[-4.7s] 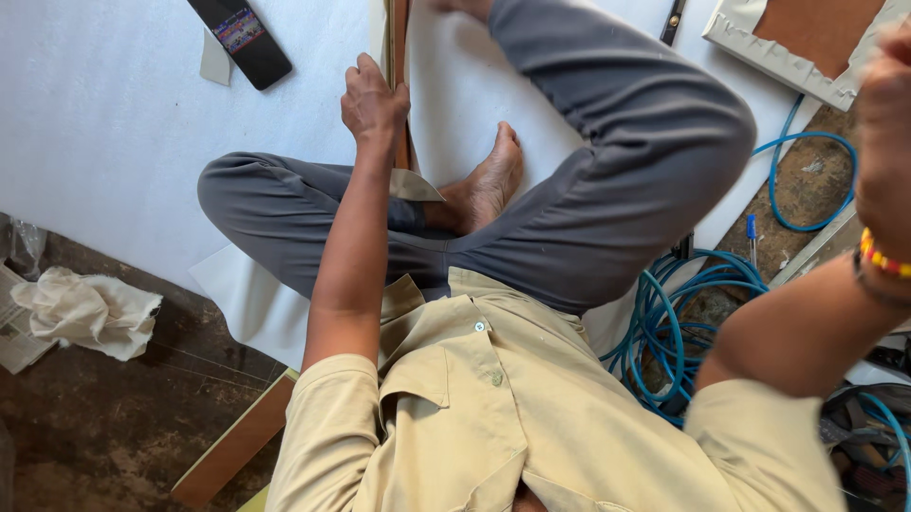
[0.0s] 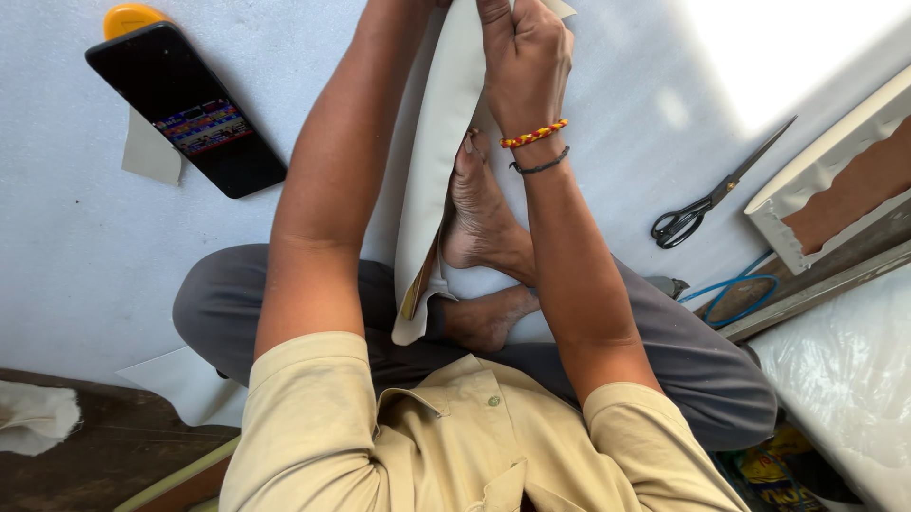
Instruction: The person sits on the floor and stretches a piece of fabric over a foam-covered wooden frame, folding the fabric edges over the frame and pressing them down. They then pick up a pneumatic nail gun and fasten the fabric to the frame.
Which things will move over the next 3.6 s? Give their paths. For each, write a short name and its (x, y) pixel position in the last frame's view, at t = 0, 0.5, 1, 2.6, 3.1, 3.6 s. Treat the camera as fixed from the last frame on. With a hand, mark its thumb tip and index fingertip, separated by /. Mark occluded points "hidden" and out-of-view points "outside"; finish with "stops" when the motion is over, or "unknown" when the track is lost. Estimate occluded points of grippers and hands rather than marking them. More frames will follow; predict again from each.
wooden frame wrapped in cream fabric: (444, 142) (445, 136) (436, 147) hidden hidden (312, 138)
right hand: outside/(523, 51) outside/(520, 42) outside/(494, 6) unknown

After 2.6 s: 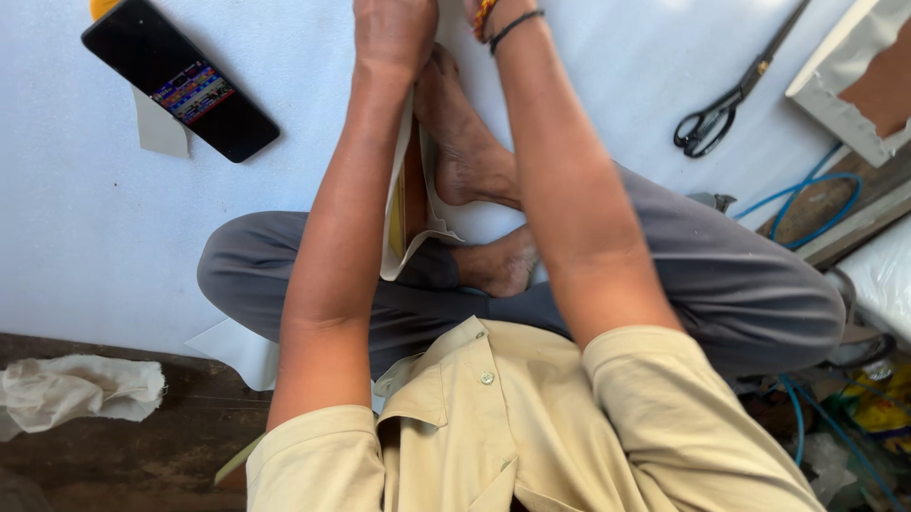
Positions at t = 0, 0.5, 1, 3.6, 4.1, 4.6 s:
wooden frame wrapped in cream fabric: hidden hidden (310, 104) hidden hidden (385, 80)

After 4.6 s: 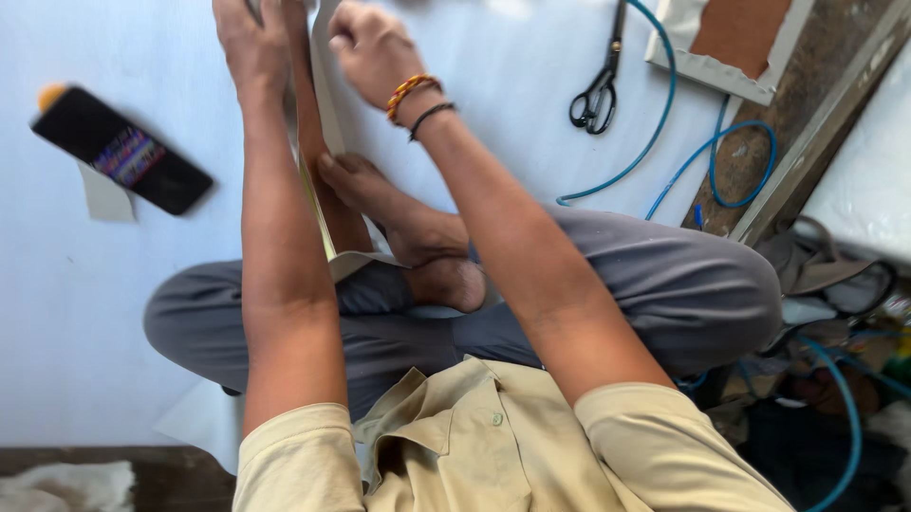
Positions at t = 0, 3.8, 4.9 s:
right hand: (321, 27)/(323, 19) (342, 174)/(352, 174) unknown

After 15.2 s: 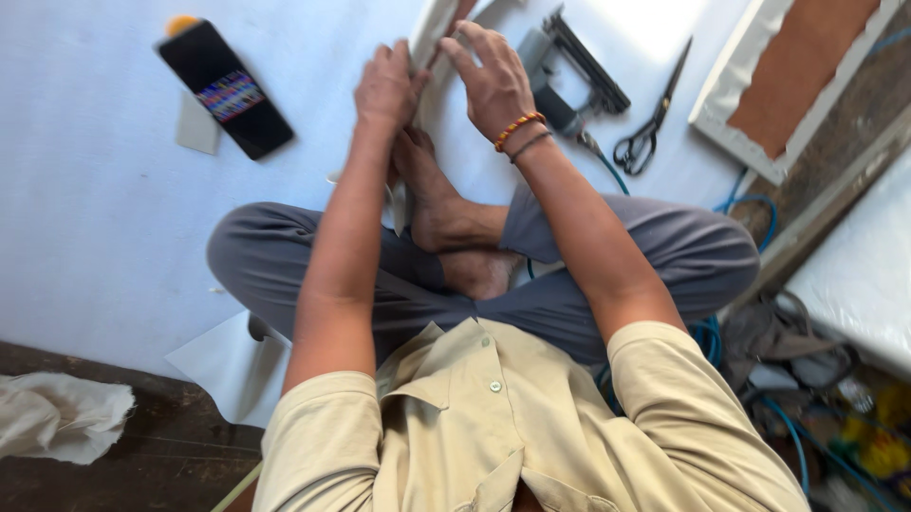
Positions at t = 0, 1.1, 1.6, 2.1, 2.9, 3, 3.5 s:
wooden frame wrapped in cream fabric: (423, 78) (331, 171) (453, 228) (482, 242) (496, 264) (493, 270) (492, 286)
left hand: (427, 75)/(406, 44) (268, 126)/(242, 105) unknown
right hand: (466, 79)/(450, 50) (381, 232)/(419, 226) (454, 274)/(477, 262) (471, 293)/(495, 282) (512, 190)/(480, 187) (517, 182)/(479, 190) (531, 195)/(524, 227)

